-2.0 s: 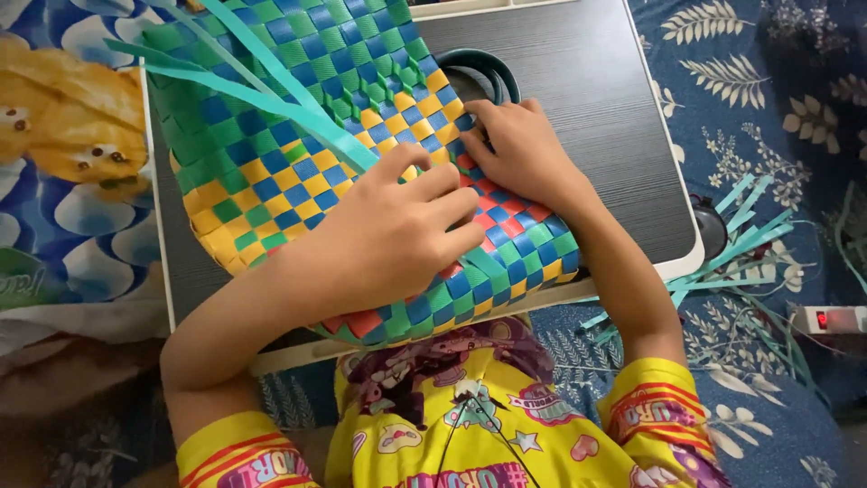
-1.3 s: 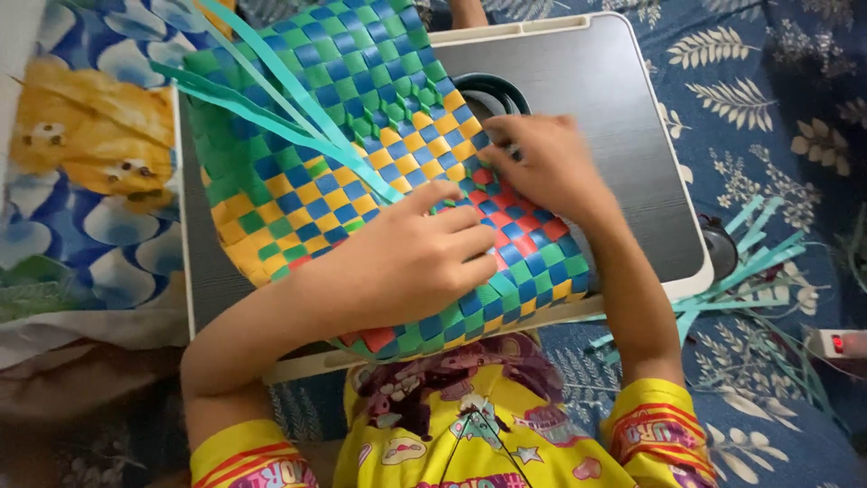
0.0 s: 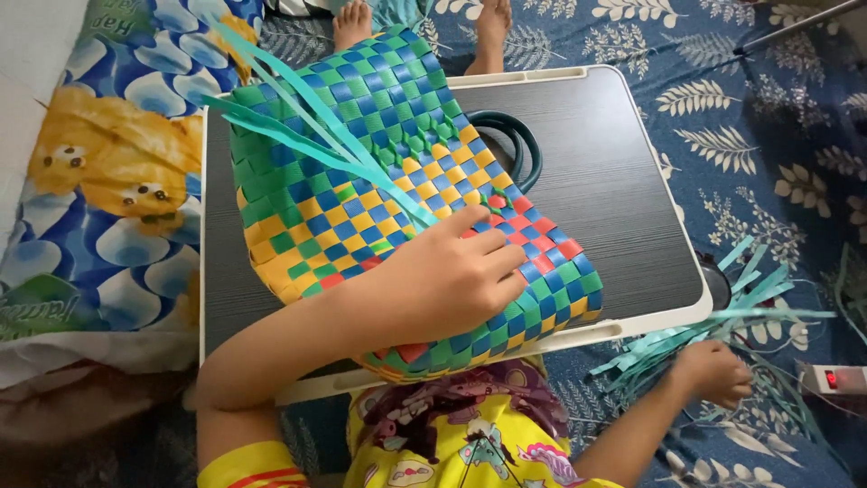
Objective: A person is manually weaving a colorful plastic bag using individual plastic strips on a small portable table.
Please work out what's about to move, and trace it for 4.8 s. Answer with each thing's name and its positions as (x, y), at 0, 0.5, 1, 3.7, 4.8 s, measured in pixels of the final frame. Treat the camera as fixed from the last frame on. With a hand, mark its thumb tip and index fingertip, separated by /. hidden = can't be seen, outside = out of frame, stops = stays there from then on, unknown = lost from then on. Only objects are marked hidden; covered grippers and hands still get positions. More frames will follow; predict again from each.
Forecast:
bunch of teal plastic strips: (359, 163) (369, 164) (383, 168) stops
long teal plastic strip: (738, 319) (795, 253) (588, 275) (511, 362) (557, 318)
left hand: (510, 268)/(495, 284) (529, 265)/(534, 272) (600, 338)/(595, 329) (561, 389)/(546, 314) (578, 358)/(548, 353)
right hand: (723, 349)/(712, 356) (754, 314)/(727, 310) (681, 388)/(649, 385) (618, 326)/(617, 317) (535, 288)/(524, 280)

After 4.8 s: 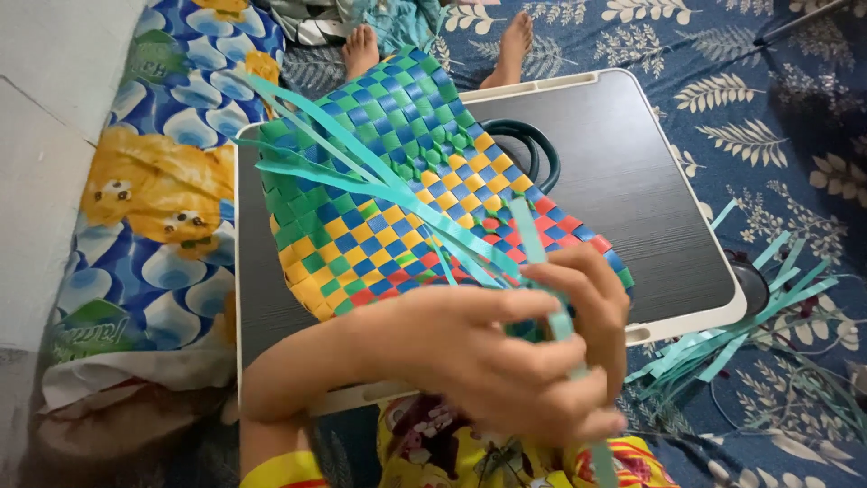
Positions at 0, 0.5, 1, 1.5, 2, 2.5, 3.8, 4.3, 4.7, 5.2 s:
colorful woven plastic bag: (427, 224) (427, 224) (427, 224) (414, 219) (415, 215) (415, 215) (409, 224) stops
bunch of teal plastic strips: (393, 190) (393, 190) (393, 190) (393, 190) (386, 187) (387, 190) (370, 184) (374, 185) stops
long teal plastic strip: (562, 325) (588, 321) (612, 320) (652, 323) (657, 354) (649, 357) (719, 357) (698, 392) (683, 398) (670, 387)
right hand: (540, 297)/(530, 289) (554, 294)/(544, 261) (579, 301)/(541, 268) (612, 305)/(573, 294) (664, 360)/(601, 336) (562, 321)/(541, 311) (611, 312)/(590, 300) (588, 319)/(576, 307) (590, 308)/(579, 301) (577, 315)/(569, 307)

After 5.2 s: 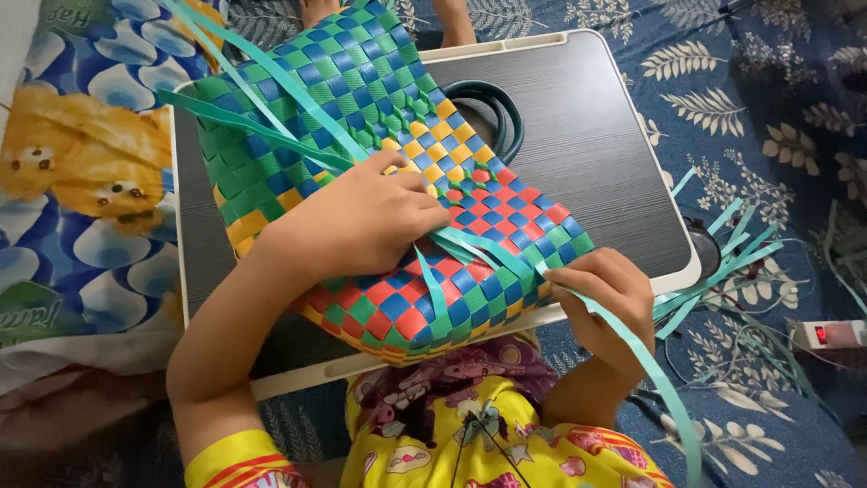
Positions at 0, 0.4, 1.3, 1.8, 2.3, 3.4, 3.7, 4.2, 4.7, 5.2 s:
colorful woven plastic bag: (379, 190) (375, 190) (365, 203) stops
bunch of teal plastic strips: (345, 153) (345, 154) (221, 84) (266, 104) (360, 123) (265, 223) (276, 189) (367, 194) (377, 211) (340, 227)
long teal plastic strip: (643, 355) (686, 330) (626, 326) (333, 167) (357, 231) (281, 265) (286, 241) hidden hidden hidden
left hand: (416, 225)/(431, 230) (439, 218)/(426, 217) (235, 33)/(200, 96) (250, 104)/(241, 165) (395, 188)/(365, 154) (425, 200)/(403, 236) (401, 165)/(392, 208) (369, 145)/(296, 201) (354, 196)/(315, 231) (396, 180)/(339, 236)
right hand: (554, 286)/(546, 278) (620, 276)/(610, 265) (565, 258)/(546, 244) (526, 52)/(518, 80) (386, 96)/(428, 118) (448, 256)/(413, 189) (475, 199)/(418, 144) (554, 204)/(522, 162) (537, 244)/(507, 168) (481, 271)/(467, 173)

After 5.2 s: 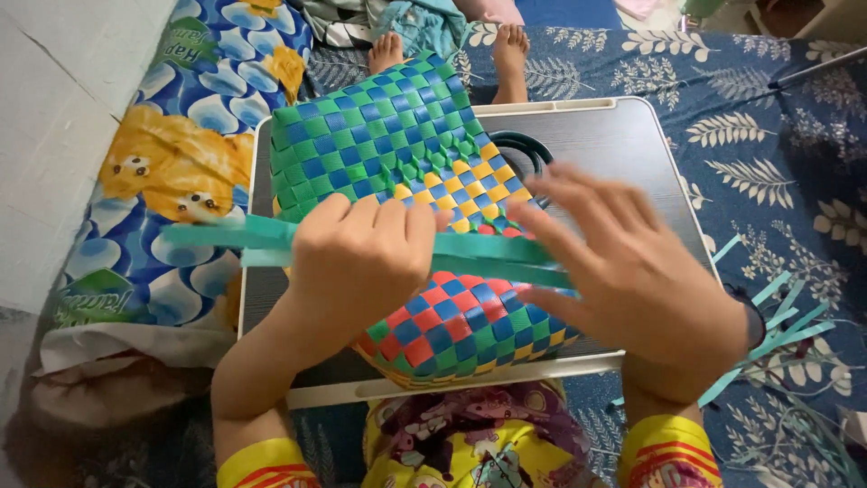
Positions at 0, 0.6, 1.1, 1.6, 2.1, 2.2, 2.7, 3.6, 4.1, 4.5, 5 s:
bunch of teal plastic strips: (393, 247) (682, 75) (799, 120) (755, 156) (846, 286) (856, 301) (724, 359) (734, 348) (728, 351) hidden hidden
left hand: (452, 209)/(396, 252) (382, 261)/(396, 329) (374, 371)/(368, 322) (377, 409)/(388, 414) (441, 365)/(441, 329) (446, 365)/(444, 332) (463, 356)/(460, 326) (472, 362)/(475, 333) (475, 360)/(478, 331) (485, 363)/(489, 333) (439, 387)/(453, 356)
right hand: (518, 300)/(515, 209) (719, 137)/(727, 107) (832, 71)/(848, 65) (838, 66)/(795, 80) outside (839, 342)/(834, 342) (702, 381)/(707, 392) (700, 369)/(714, 385) (690, 363)/(711, 381) (688, 358)/(686, 370) (720, 351)/(709, 359)

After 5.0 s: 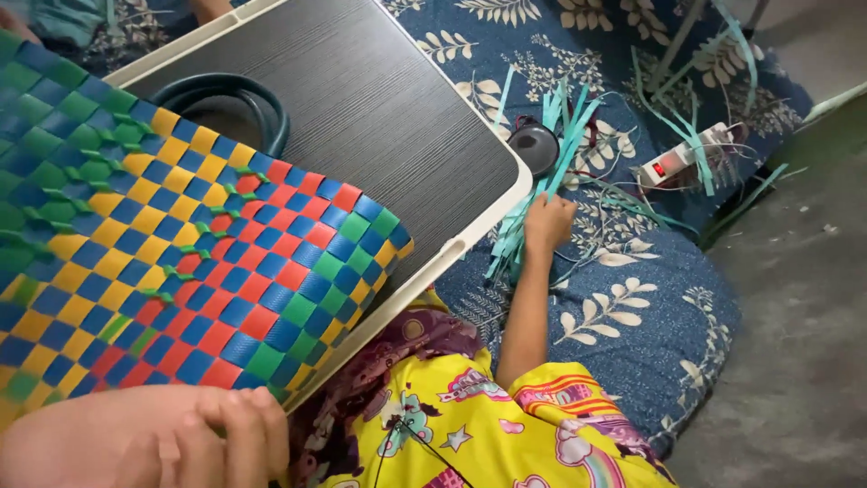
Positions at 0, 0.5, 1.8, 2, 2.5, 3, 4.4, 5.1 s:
teal plastic strip: hidden (642, 120) (567, 157) (550, 157) (548, 162) (546, 150) (251, 211) (269, 179)
round black plastic piece: (534, 146) (534, 146) (534, 146) (558, 160) (555, 165) (562, 159) outside outside
left hand: (264, 429)/(253, 395) (299, 438)/(285, 400) (280, 426)/(275, 405) (271, 416)/(271, 404) (273, 446)/(264, 418) (297, 450)/(277, 435) outside outside
right hand: (547, 192)/(544, 202) (604, 171)/(609, 173) (562, 195)/(576, 192) (562, 176)/(556, 193) (547, 185)/(564, 198) (554, 161)/(567, 171) outside (241, 205)/(225, 193)

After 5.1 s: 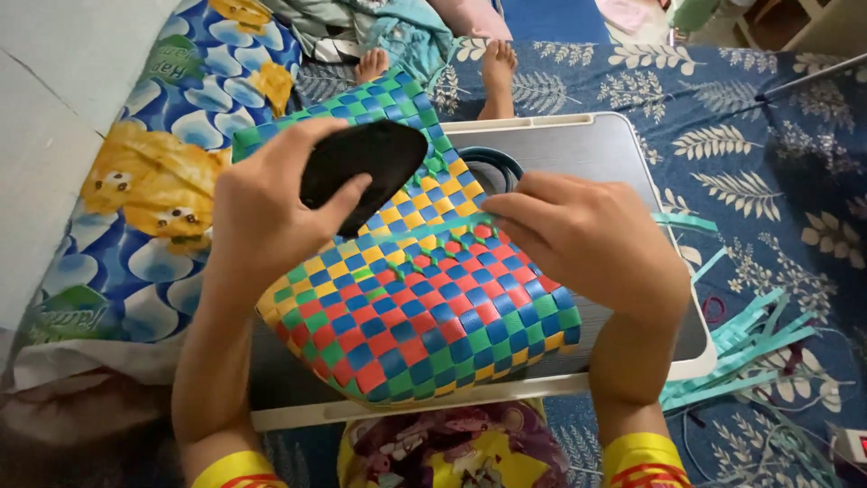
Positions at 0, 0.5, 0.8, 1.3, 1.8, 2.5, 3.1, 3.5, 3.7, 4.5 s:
teal plastic strip: (522, 217) (462, 208) (465, 186) (503, 181) (446, 230) (425, 302) (454, 169) (572, 118) (665, 98) (664, 95)
round black plastic piece: (363, 169) (411, 188) (416, 183) (443, 198) (398, 212) (427, 282) (384, 181) (532, 156) (622, 145) (583, 148)
left hand: (365, 179)/(342, 125) (389, 190)/(379, 142) (342, 224)/(377, 138) (426, 352)/(418, 180) (342, 218)/(368, 168) (406, 223)/(426, 223) (254, 104)/(295, 100) (270, 109)/(304, 86) (255, 107)/(283, 77) (287, 126)/(304, 83)
right hand: (498, 223)/(490, 212) (458, 203)/(520, 224) (458, 183)/(517, 212) (482, 188)/(548, 214) (507, 232)/(541, 214) (475, 282)/(501, 269) (573, 169)/(598, 182) (666, 60)/(679, 81) (752, 57)/(762, 73) (860, 88)/(838, 46)

